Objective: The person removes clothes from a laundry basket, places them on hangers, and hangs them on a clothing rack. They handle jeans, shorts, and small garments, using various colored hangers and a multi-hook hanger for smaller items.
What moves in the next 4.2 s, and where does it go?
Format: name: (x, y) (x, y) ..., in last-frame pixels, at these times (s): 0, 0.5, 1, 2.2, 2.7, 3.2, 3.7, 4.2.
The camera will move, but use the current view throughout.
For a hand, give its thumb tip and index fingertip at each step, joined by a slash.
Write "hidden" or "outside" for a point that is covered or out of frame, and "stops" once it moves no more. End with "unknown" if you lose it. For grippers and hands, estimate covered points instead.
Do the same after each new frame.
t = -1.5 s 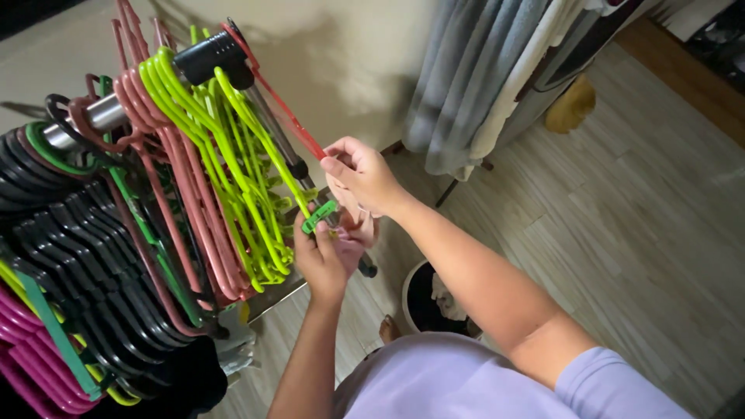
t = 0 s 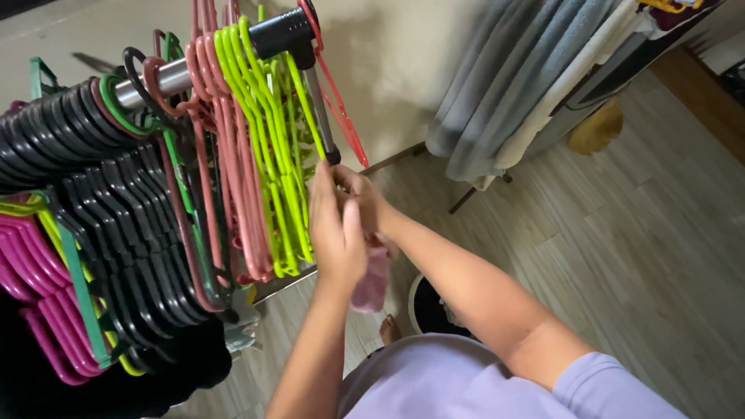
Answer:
lime green clip hanger: (307, 128) (316, 150) (301, 173) (471, 223) (477, 209) (479, 187) (508, 194) (512, 186)
small pale peach garment: (382, 242) (375, 248) (365, 266) (490, 314) (468, 309) (492, 325) (479, 318) (486, 318)
small pink garment: (370, 282) (356, 268) (339, 288) (447, 329) (422, 308) (395, 286) (435, 315) (459, 326)
bunch of lime green hangers: (265, 157) (238, 166) (237, 178) (295, 158) stops
left hand: (346, 204)/(316, 165) (282, 155)/(275, 146) (281, 165)/(262, 158) (430, 278)/(429, 256) (459, 255)/(461, 249) (420, 212)/(427, 194) (447, 206)/(459, 195) (488, 298)/(474, 257)
right hand: (326, 193)/(324, 183) (322, 202)/(326, 196) (312, 220)/(310, 204) (475, 266)/(465, 255) (461, 296)/(465, 275) (496, 294)/(495, 287) (484, 288)/(473, 273) (478, 287)/(470, 273)

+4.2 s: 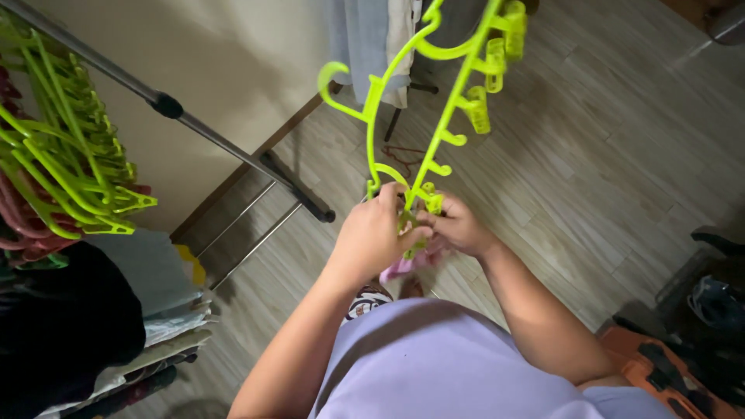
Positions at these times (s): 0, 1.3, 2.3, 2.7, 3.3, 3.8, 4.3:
lime green clip hanger: (425, 105) (342, 112) (358, 112) (361, 116) (385, 108) (525, 137) (541, 141)
small pale peach garment: (436, 247) (442, 247) (457, 242) (449, 245) (446, 243) (428, 250) (438, 232)
small pink garment: (402, 267) (424, 250) (408, 246) (404, 258) (409, 250) (393, 256) (413, 235)
left hand: (425, 230)/(401, 192) (412, 214)/(408, 216) (417, 223)/(418, 210) (410, 228)/(405, 220) (422, 234)/(415, 223) (409, 220)/(404, 207) (429, 191)/(418, 175)
right hand: (422, 219)/(412, 207) (424, 232)/(424, 224) (441, 228)/(435, 221) (452, 213)/(453, 210) (442, 217)/(439, 217) (464, 210)/(445, 184) (503, 174)/(481, 177)

